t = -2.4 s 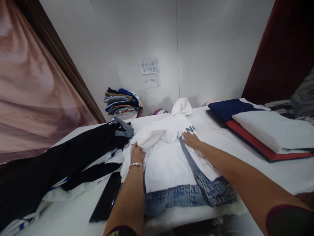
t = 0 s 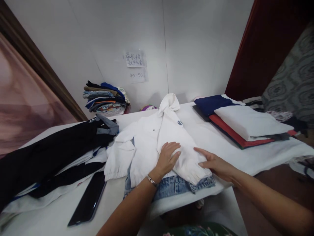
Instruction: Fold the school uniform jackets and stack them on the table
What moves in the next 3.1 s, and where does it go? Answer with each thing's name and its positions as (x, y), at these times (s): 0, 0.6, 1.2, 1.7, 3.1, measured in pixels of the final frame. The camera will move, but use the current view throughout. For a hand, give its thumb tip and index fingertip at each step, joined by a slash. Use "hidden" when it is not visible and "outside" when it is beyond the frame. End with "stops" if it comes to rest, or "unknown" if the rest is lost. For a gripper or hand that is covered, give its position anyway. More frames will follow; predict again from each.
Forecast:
white hooded jacket with denim trim: (163, 147) (161, 149) (159, 150) (160, 154) (161, 154)
left hand: (180, 153)/(182, 148) (185, 163)/(186, 155) (187, 167)/(188, 158) (187, 168)/(188, 159) (211, 205)/(197, 169)
right hand: (199, 162)/(194, 148) (174, 140)/(171, 131) (168, 124)/(171, 120) (171, 127)/(172, 123) unknown

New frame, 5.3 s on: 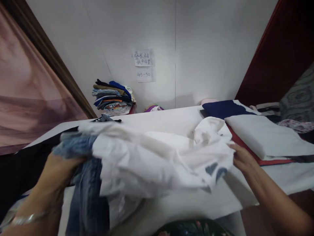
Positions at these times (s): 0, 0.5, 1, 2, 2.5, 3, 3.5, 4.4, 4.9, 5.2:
white hooded jacket with denim trim: (152, 164) (166, 152) (178, 143) (179, 149) (176, 150) (176, 151) (173, 152) (174, 154) stops

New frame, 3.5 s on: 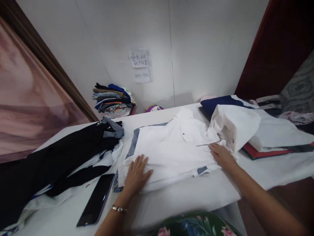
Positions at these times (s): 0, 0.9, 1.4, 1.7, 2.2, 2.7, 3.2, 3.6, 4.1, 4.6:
white hooded jacket with denim trim: (174, 149) (175, 152) (175, 152) (175, 152) (176, 148) (178, 156) (179, 154) (178, 152) (186, 154) (187, 154)
left hand: (150, 171)/(148, 159) (144, 159)/(141, 153) (169, 124)/(166, 123) (177, 115)/(173, 118) (179, 116)/(181, 113) (175, 137)/(181, 136) (148, 130)/(152, 125) (144, 129)/(148, 128) (141, 153)/(147, 148) (133, 148)/(138, 143)
right hand: (212, 151)/(208, 147) (186, 162)/(182, 152) (186, 162)/(181, 151) (186, 162)/(181, 151) (186, 163)/(181, 147) (187, 158)/(183, 151) (180, 122)/(180, 121) (194, 103)/(194, 105) (242, 146)/(238, 142) outside/(297, 138)

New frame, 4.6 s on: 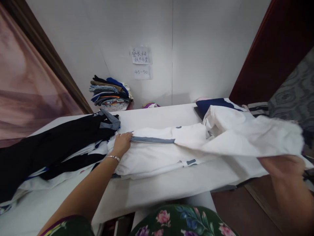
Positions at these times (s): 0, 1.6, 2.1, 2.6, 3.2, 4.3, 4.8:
white hooded jacket with denim trim: (179, 147) (172, 151) (173, 150) (171, 151) (173, 150) (170, 150) (169, 151)
left hand: (128, 139)/(133, 135) (131, 134)/(131, 134) (133, 134)/(128, 138) (142, 141)/(141, 135) (140, 141)/(142, 137) (201, 166)/(199, 153) unknown

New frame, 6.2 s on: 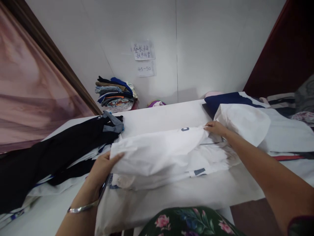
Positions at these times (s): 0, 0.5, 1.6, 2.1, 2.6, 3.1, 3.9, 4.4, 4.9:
white hooded jacket with denim trim: (172, 156) (173, 155) (169, 154) (169, 150) (167, 152) (165, 157) (166, 160) (169, 157) (169, 156)
left hand: (124, 152)/(123, 151) (129, 143)/(124, 147) unknown
right hand: (205, 128)/(206, 130) (201, 125)/(200, 127) (194, 125)/(194, 120) (253, 113)/(263, 112) (204, 120)/(201, 117) (177, 165)/(169, 159) (188, 157)/(178, 147) (197, 166)/(188, 155) (210, 164)/(206, 151)

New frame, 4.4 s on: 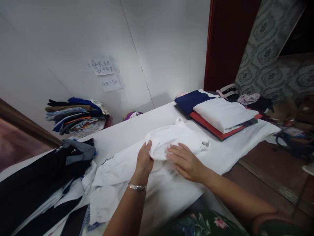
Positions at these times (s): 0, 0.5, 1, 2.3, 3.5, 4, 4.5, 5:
left hand: (153, 141)/(155, 139) (155, 150)/(154, 151) (140, 146)/(146, 142) (127, 157)/(125, 156) (171, 131)/(173, 133) (170, 137)/(169, 140) (171, 135)/(168, 133) (164, 168)/(169, 154)
right hand: (176, 164)/(165, 157) (190, 157)/(183, 147) (194, 155)/(187, 146) (172, 121)/(170, 118) (169, 125)/(168, 126) (168, 128)/(166, 125) (187, 127)/(184, 126) (199, 153)/(190, 142)

